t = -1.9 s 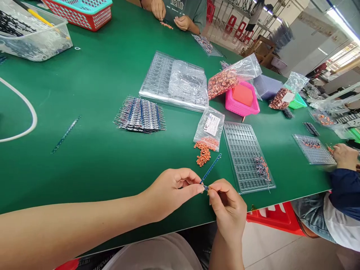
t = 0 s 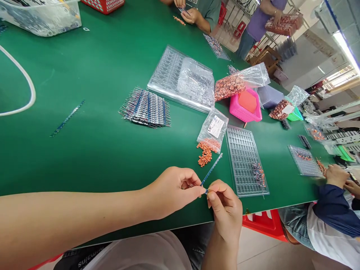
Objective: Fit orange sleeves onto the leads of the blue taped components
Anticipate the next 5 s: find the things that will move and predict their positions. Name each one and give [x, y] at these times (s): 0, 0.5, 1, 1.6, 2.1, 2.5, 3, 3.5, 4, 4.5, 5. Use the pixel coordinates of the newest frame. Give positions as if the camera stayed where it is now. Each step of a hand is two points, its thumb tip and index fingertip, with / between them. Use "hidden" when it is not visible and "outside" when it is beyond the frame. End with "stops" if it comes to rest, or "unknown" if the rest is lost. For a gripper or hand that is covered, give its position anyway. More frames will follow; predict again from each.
blue carrier strip: [211, 170] [212, 172] [214, 177] [216, 182] [218, 176] [219, 176] [220, 178] [220, 179] [208, 163] [211, 160] [213, 160]
small leaded component with orange sleeve: [207, 191] [206, 196] [205, 201] [204, 206] [208, 198] [206, 191] [206, 193] [207, 196] [210, 185] [272, 177] [262, 171]
left hand: [207, 190]/[199, 194] [204, 191]/[198, 199] [204, 196]/[198, 205] [204, 199]/[198, 209] [205, 193]/[201, 200] [204, 192]/[207, 189] [203, 191]/[200, 197] [205, 194]/[201, 198] [205, 181]/[199, 184] [206, 181]/[197, 185] [207, 180]/[201, 183]
right hand: [209, 193]/[208, 194] [209, 197]/[206, 196] [207, 201]/[204, 199] [205, 204]/[204, 203] [211, 199]/[209, 196] [210, 193]/[209, 192] [209, 194]/[208, 195] [213, 194]/[209, 193] [218, 190]/[213, 190] [279, 182]/[272, 178] [263, 175]/[258, 169]

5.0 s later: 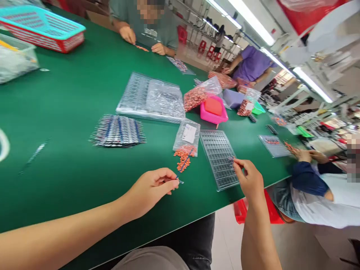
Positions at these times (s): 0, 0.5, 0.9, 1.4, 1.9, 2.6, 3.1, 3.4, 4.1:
blue carrier strip: [184, 163] [175, 153] [176, 153] [176, 153] [182, 164] [189, 171] [189, 171] [190, 171] [195, 184]
left hand: [181, 181]/[177, 186] [176, 172]/[172, 176] [176, 172]/[172, 175] [176, 173]/[172, 175] [180, 182]/[176, 185] [182, 192]/[181, 193] [181, 191]/[183, 193] [181, 190]/[183, 192] [176, 193]/[181, 195]
right hand: [234, 165]/[231, 161] [187, 177]/[177, 169] [190, 182]/[181, 179] [185, 181]/[181, 178] [191, 184]/[189, 186] [191, 189]/[190, 185] [190, 189]/[188, 186] [189, 190]/[187, 187] [188, 190]/[187, 193]

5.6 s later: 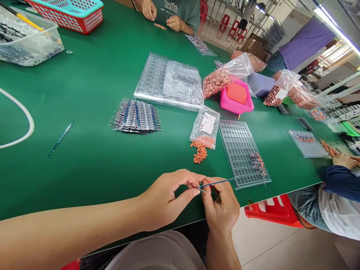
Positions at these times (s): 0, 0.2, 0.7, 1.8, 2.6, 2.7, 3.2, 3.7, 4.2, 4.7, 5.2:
blue carrier strip: [217, 182] [217, 183] [214, 183] [204, 160] [207, 164] [207, 164] [208, 164] [204, 161] stops
left hand: [196, 189]/[199, 194] [195, 190]/[198, 194] [195, 187]/[199, 192] [201, 181]/[197, 182] [203, 184]/[199, 186] [202, 184]/[199, 186] [202, 185]/[199, 186] [202, 187]/[198, 189] [200, 186]/[195, 188] [202, 186]/[192, 190] [201, 186]/[194, 192]

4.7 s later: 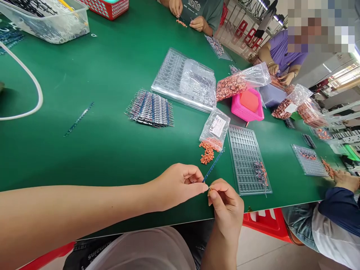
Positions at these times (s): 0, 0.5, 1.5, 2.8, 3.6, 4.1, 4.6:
blue carrier strip: [214, 164] [213, 164] [216, 172] [218, 175] [217, 167] [209, 165] [205, 162]
left hand: [211, 187]/[200, 190] [210, 187]/[201, 192] [207, 193]/[200, 199] [205, 195]/[200, 202] [207, 186]/[205, 190] [205, 180]/[201, 186] [200, 179]/[193, 185]
right hand: [211, 191]/[210, 190] [211, 191]/[210, 190] [209, 197]/[207, 195] [207, 200]/[205, 198] [210, 186]/[209, 183] [208, 186]/[205, 188] [205, 188]/[202, 189]

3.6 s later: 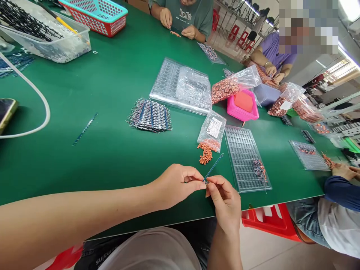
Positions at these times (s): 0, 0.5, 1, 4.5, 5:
blue carrier strip: [214, 166] [207, 164] [203, 162] hidden hidden
left hand: [206, 184]/[204, 189] [203, 179]/[200, 185] [199, 178]/[193, 184] unknown
right hand: [209, 184]/[208, 181] [207, 185]/[205, 186] [204, 187]/[202, 188] unknown

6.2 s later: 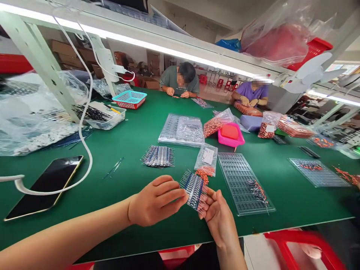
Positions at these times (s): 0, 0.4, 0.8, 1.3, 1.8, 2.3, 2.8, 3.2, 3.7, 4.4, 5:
sheet of blue taped components: [195, 191] [200, 202] [196, 204] [192, 207] [192, 209] [192, 210] [192, 203] [195, 199] [195, 201] [193, 190] [196, 187]
left hand: [183, 196]/[187, 202] [187, 223]/[195, 211] [197, 190]/[199, 187] [196, 194]/[195, 193] [195, 194]/[195, 194] [195, 194]/[195, 194] [194, 187]/[193, 187] [196, 196]/[195, 193] [196, 196]/[195, 196] [192, 184]/[192, 185] [195, 197]/[195, 196]
right hand: [218, 189]/[202, 188] [210, 192]/[208, 191] [205, 195]/[203, 194] [204, 192]/[200, 196] [203, 193]/[198, 196] [201, 191]/[197, 196] [203, 192]/[198, 192] [204, 191]/[202, 194] [204, 191]/[198, 193] stops

